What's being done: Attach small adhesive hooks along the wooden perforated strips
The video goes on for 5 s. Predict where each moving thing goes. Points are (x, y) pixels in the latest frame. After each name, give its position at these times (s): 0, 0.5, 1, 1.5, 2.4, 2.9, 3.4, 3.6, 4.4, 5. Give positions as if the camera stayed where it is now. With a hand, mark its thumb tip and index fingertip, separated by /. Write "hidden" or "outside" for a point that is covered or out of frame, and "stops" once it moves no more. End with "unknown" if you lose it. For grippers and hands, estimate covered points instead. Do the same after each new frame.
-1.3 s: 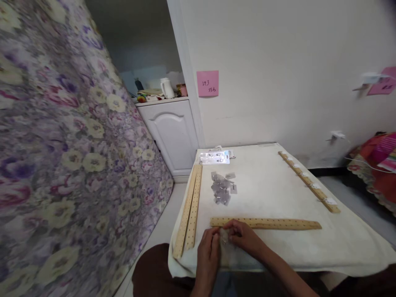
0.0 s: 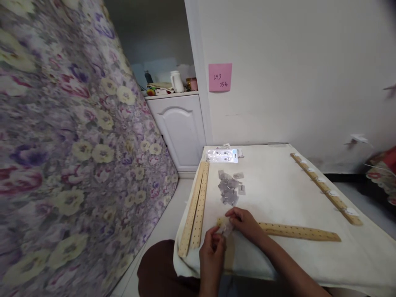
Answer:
perforated wooden strip: (277, 230) (277, 230) (277, 230) (277, 230) (277, 230) (277, 230) (277, 230) (278, 231) (267, 238) (266, 239)
clear adhesive hook: (225, 227) (221, 218) (221, 216) (221, 216) (222, 217) (222, 218) (219, 209) stops
left hand: (224, 237)/(220, 229) (219, 244)/(222, 229) (218, 247)/(223, 227) stops
right hand: (232, 220)/(227, 218) (227, 212)/(220, 212) (227, 212)/(220, 211) (226, 212)/(220, 212) (226, 220)/(219, 212) (228, 217)/(222, 208) (270, 235)/(266, 224) (271, 235)/(266, 226) (258, 233)/(258, 229) (237, 201)/(239, 200)

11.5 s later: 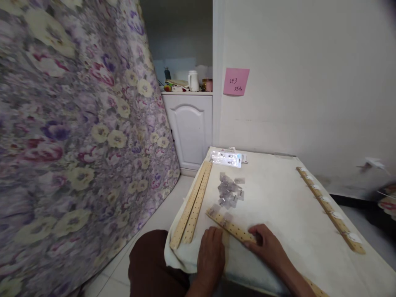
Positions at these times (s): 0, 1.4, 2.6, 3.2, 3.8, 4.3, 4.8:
perforated wooden strip: (256, 243) (247, 241) stops
clear adhesive hook: (233, 204) (232, 201) (249, 220) (237, 225) stops
left hand: (216, 246)/(223, 237) (216, 243)/(224, 237) (217, 243)/(225, 238) (218, 244)/(226, 239) (224, 246)/(231, 232) stops
right hand: (249, 241)/(250, 233) (238, 198)/(236, 198) (248, 213)/(252, 215) (238, 221)/(240, 222) stops

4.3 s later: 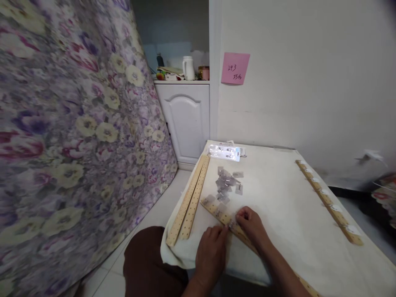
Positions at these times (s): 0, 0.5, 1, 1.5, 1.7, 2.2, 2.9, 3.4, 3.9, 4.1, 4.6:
clear adhesive hook: (239, 189) (239, 189) (239, 189) (239, 189) (239, 189) (239, 189) (239, 189) (239, 189) (240, 188) (241, 187) (248, 202)
right hand: (238, 217)/(239, 219) (237, 217)/(239, 218) (238, 217)/(239, 218) (237, 217)/(238, 217) (236, 217)/(237, 217) (233, 221)/(236, 217) (235, 220)/(235, 215) (242, 189)/(243, 188) (241, 190)/(242, 186) (244, 189)/(244, 186) (252, 197)/(252, 197)

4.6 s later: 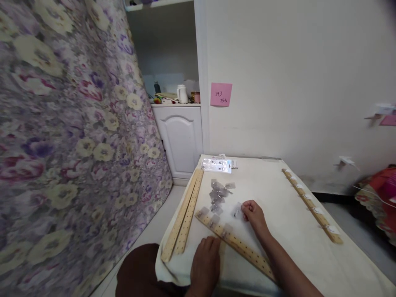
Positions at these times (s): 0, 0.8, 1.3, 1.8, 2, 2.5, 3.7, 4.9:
clear adhesive hook: (238, 211) (243, 239) stops
left hand: (213, 254)/(222, 243) (228, 268)/(236, 251) (231, 267)/(239, 250) stops
right hand: (242, 206)/(243, 206) (246, 236)/(244, 234) (248, 238)/(245, 237) stops

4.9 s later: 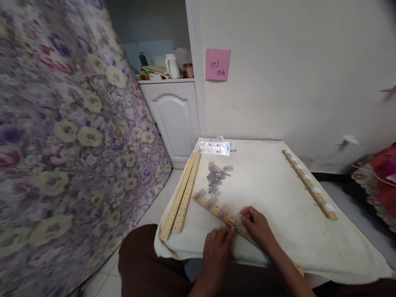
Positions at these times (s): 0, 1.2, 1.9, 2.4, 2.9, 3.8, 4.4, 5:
clear adhesive hook: hidden hidden (214, 192) (213, 188) (221, 187) (256, 200) (258, 230) (257, 231)
clear adhesive hook: hidden hidden hidden hidden (220, 191) (241, 194) stops
right hand: (244, 218)/(242, 217) (239, 220)/(240, 215) (230, 198)/(229, 198) (214, 192)/(217, 188) (227, 187)/(226, 188) (260, 198)/(259, 195) (262, 229)/(259, 224) (263, 230)/(259, 226)

